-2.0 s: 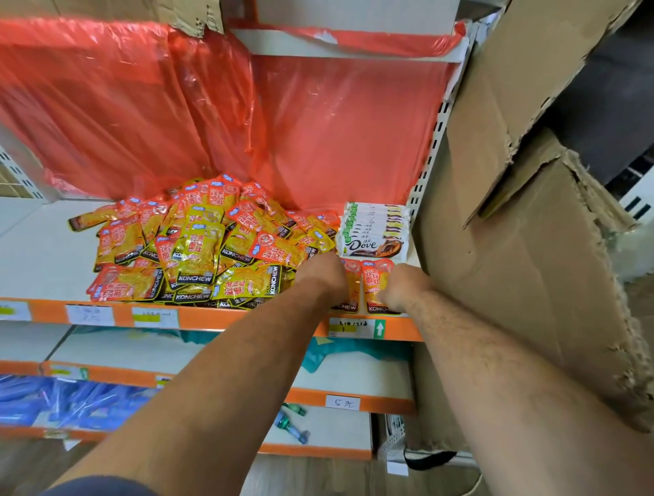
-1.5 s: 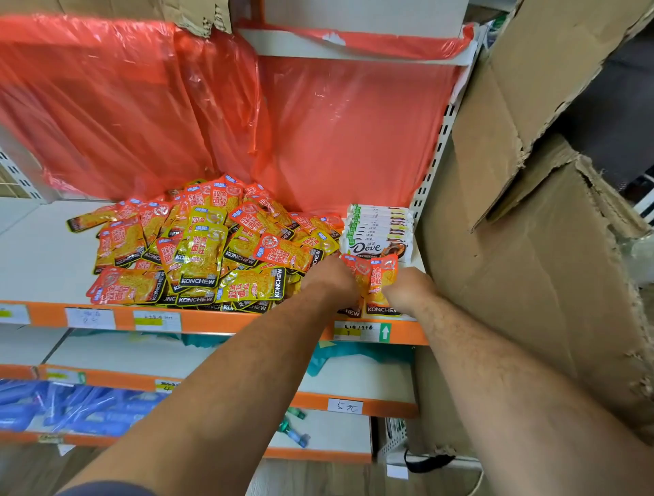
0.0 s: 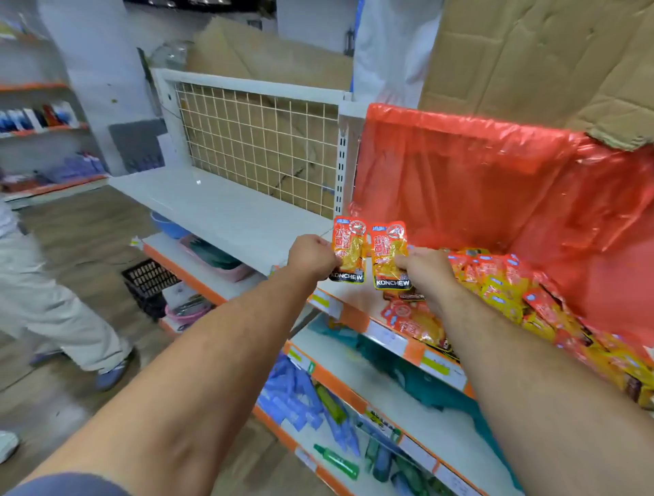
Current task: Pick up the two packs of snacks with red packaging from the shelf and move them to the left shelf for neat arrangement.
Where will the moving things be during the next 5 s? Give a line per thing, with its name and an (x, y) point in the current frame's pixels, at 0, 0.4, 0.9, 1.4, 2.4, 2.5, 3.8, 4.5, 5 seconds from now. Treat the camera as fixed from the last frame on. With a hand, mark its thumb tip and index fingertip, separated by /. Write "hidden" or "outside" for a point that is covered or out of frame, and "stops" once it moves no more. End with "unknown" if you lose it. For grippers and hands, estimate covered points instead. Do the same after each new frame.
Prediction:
red and yellow snack pack: (348, 250) (278, 229) (215, 207) (155, 194) (110, 163) (115, 158) (182, 171) (191, 179) (192, 178)
red and yellow snack pack: (389, 256) (302, 225) (245, 190) (176, 176) (126, 145) (131, 141) (152, 139) (161, 148) (164, 152)
left hand: (338, 261)/(331, 258) (265, 238)/(261, 233) (207, 211)/(203, 203) (141, 199)/(135, 193) (95, 162)/(89, 158) (101, 157)/(95, 150) (159, 162)/(155, 155) (166, 165)/(173, 164) (170, 162)/(174, 164)
right hand: (395, 265)/(404, 268) (310, 233)/(312, 236) (253, 197)/(254, 198) (187, 182)/(187, 183) (132, 150)/(132, 151) (137, 146)/(138, 148) (172, 152)/(169, 150) (178, 161)/(176, 160) (179, 163)/(177, 164)

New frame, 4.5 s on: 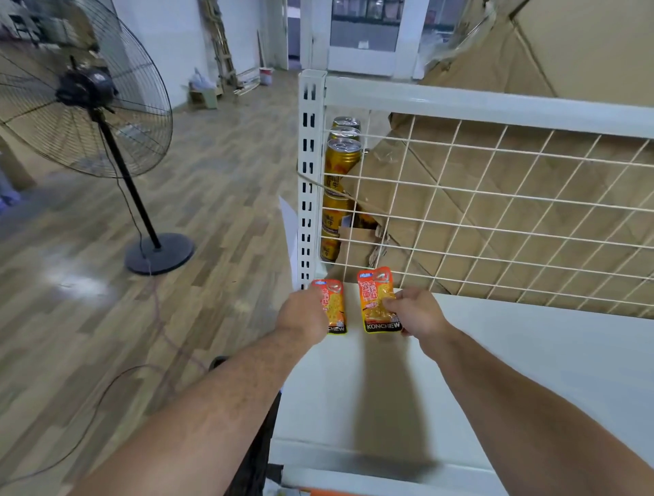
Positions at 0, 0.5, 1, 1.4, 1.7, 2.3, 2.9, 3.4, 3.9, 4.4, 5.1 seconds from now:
red and yellow snack pack: (332, 306) (331, 301) (323, 296) (321, 294) (323, 285) (319, 299) stops
red and yellow snack pack: (378, 300) (366, 300) (350, 300) (346, 301) (347, 303) (345, 301) stops
left hand: (315, 309)/(318, 298) (320, 299)/(318, 296) (330, 311)/(329, 304) (326, 302)/(322, 298) (332, 300)/(329, 290) (385, 310)/(383, 280) (577, 404)/(567, 365) outside outside outside outside
right hand: (384, 302)/(387, 306) (371, 301)/(376, 307) (356, 301)/(364, 309) (357, 305)/(359, 304) (362, 300)/(365, 296) (397, 324)/(416, 293) (610, 449)/(653, 418) outside outside outside outside

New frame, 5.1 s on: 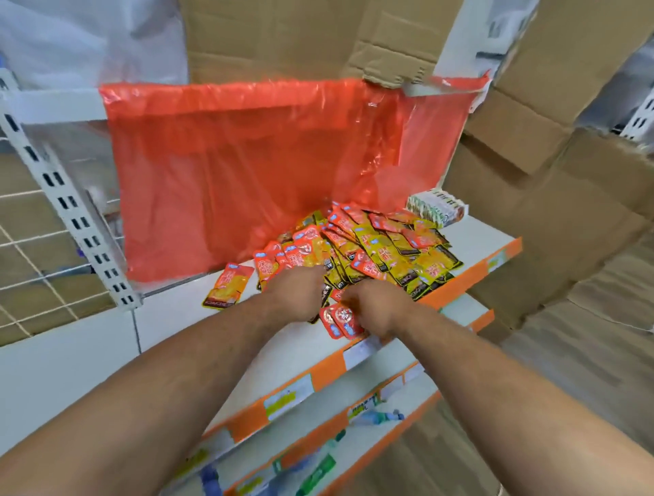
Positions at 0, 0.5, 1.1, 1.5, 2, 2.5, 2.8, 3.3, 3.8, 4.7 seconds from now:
red and yellow snack pack: hidden hidden (290, 294) (247, 312) (32, 431) outside outside outside outside outside
red and yellow snack pack: (346, 319) (324, 307) (317, 286) (281, 299) (88, 407) outside outside outside outside outside
left hand: (315, 286)/(319, 272) (285, 292)/(283, 288) (283, 301)/(280, 294) (239, 320)/(237, 314) (13, 443)/(7, 439) outside outside outside outside outside
right hand: (363, 318)/(343, 303) (330, 314)/(332, 294) (309, 277)/(328, 276) (282, 302)/(302, 285) (99, 397)/(115, 389) outside outside outside outside outside

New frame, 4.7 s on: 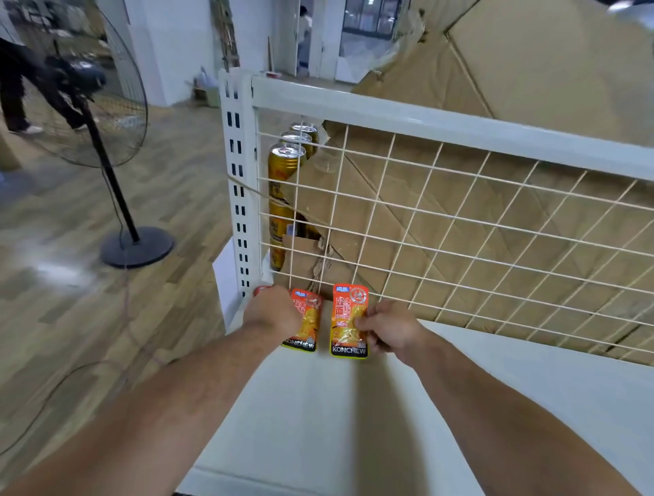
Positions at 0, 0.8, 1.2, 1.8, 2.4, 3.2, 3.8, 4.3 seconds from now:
red and yellow snack pack: (305, 320) (301, 319) (297, 318) (302, 308) (293, 312) stops
red and yellow snack pack: (349, 321) (332, 324) (319, 321) (318, 322) (316, 316) stops
left hand: (287, 313)/(286, 309) (287, 292)/(290, 277) (289, 293)/(290, 275) (300, 304)/(300, 280) (412, 348)/(405, 317) outside outside outside
right hand: (358, 326)/(366, 324) (340, 325)/(347, 331) (330, 317)/(332, 328) (332, 311)/(340, 310) (425, 368)/(444, 331) outside outside outside

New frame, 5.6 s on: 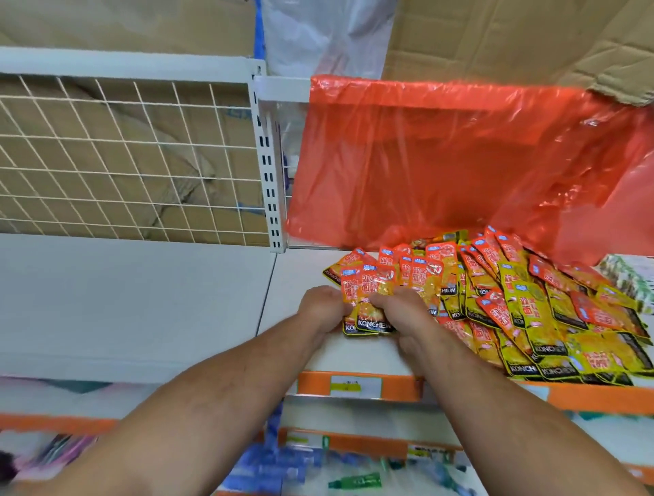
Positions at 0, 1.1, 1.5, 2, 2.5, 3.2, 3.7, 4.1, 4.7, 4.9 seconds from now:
red and yellow snack pack: (349, 301) outside outside outside outside outside outside outside outside outside
red and yellow snack pack: (373, 300) outside outside outside outside outside outside outside outside outside
left hand: (353, 309)/(350, 306) outside outside outside outside outside outside outside outside outside
right hand: (367, 299)/(371, 299) outside outside outside outside outside outside outside outside outside

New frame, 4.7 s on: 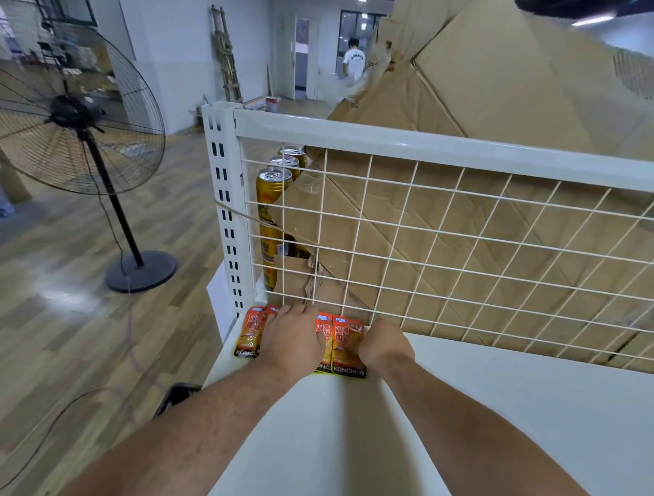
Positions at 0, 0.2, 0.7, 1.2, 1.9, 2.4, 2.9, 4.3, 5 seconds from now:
left hand: (322, 325)/(316, 312) (336, 329)/(330, 314) (447, 368)/(439, 333) outside outside outside outside outside outside
right hand: (357, 340)/(367, 339) (354, 337)/(369, 341) (461, 388)/(476, 351) outside outside outside outside outside outside

